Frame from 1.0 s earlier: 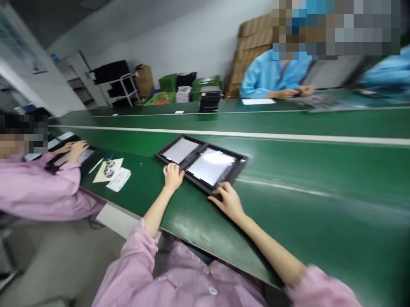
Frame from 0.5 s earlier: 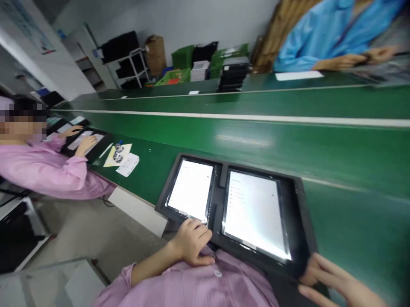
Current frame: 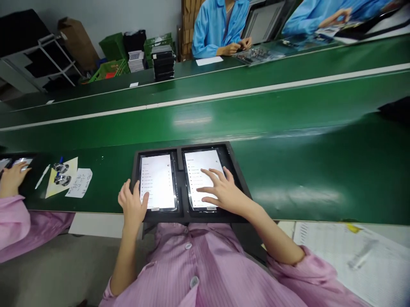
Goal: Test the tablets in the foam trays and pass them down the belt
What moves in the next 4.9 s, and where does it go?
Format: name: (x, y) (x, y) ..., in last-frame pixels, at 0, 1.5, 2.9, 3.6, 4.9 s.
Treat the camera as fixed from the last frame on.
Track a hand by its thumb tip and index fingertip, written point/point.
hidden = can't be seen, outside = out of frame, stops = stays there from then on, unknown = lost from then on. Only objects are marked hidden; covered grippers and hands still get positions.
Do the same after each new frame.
left hand: (146, 192)/(139, 182) (150, 193)/(141, 179) (173, 162)/(166, 159) (161, 156)/(163, 159) (161, 155)/(154, 155)
right hand: (200, 198)/(198, 191) (211, 182)/(208, 173) unknown

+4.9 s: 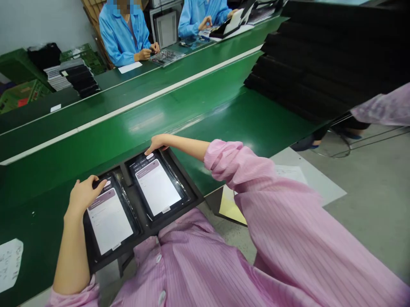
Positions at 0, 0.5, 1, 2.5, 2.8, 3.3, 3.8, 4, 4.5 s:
left hand: (105, 180)/(100, 183) (104, 183)/(104, 182) (109, 185)/(106, 182) (118, 192)/(114, 175) (123, 192)/(127, 184) (120, 188)/(126, 184) (121, 186)/(126, 183) (117, 185)/(122, 178) (112, 182)/(116, 174)
right hand: (145, 158)/(153, 150) (147, 156)/(157, 150) (156, 165)/(156, 152) (171, 162)/(167, 162) (176, 165)/(169, 161) (176, 165)/(168, 158) stops

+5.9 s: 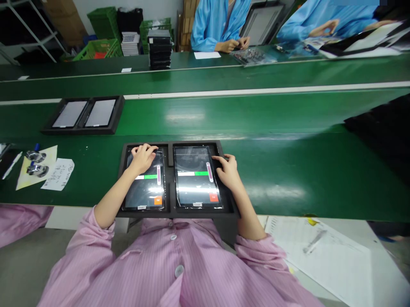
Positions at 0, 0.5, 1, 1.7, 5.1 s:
black foam tray with two tablets: (172, 178) (172, 178) (172, 178) (172, 178) (290, 158)
left hand: (155, 151)/(158, 149) (150, 148)/(155, 147) (152, 150)/(155, 147) (125, 193)/(114, 176) unknown
right hand: (219, 169)/(212, 158) (218, 168)/(212, 158) (218, 168)/(212, 157) (223, 166)/(217, 161) (329, 210)/(399, 237)

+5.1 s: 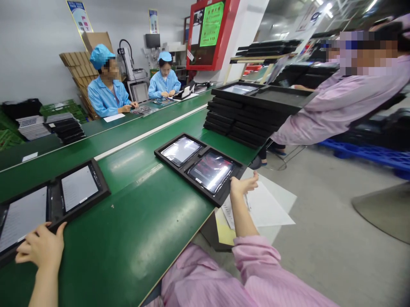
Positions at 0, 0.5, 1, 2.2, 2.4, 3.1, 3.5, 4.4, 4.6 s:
black foam tray with two tablets: hidden (68, 204) (116, 235) (126, 255) stops
right hand: (232, 180)/(255, 174) (230, 176)/(245, 172) (224, 175)/(238, 162) (152, 236)/(144, 226) (151, 237)/(142, 225) (148, 226)/(144, 211) (149, 213)/(146, 198) (139, 200)/(142, 200) (141, 196)/(139, 195)

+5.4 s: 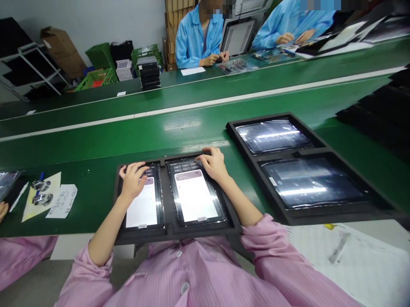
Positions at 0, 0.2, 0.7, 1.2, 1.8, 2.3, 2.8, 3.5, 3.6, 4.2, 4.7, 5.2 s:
left hand: (146, 174)/(150, 169) (160, 191)/(163, 191) (160, 194)/(157, 194) (157, 196)/(156, 192) (137, 176)/(144, 175) (146, 174)/(144, 162) (148, 183)/(145, 162) (150, 187)/(145, 163) (149, 181)/(148, 164) (161, 186)/(159, 180) (158, 177)/(158, 176) (132, 169)/(127, 160)
right hand: (200, 156)/(196, 160) (206, 158)/(203, 158) (207, 162)/(199, 155) (207, 162)/(199, 154) (196, 163)/(191, 166) (200, 156)/(195, 157) (208, 175)/(198, 178) (206, 177)/(198, 179) (211, 172)/(204, 168) (214, 178)/(205, 172) (213, 177)/(204, 168) (200, 175)/(194, 169)

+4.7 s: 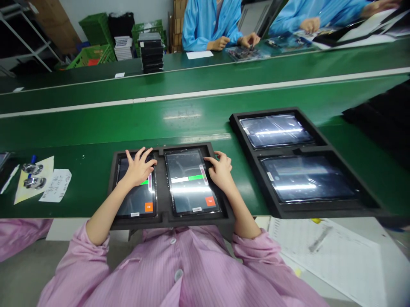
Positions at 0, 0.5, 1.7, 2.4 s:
left hand: (156, 166)/(156, 165) (129, 156)/(124, 147) (157, 168)/(156, 162) (158, 166)/(157, 162)
right hand: (211, 169)/(203, 160) (199, 166)/(193, 160) (211, 166)/(203, 154) (212, 166)/(204, 153)

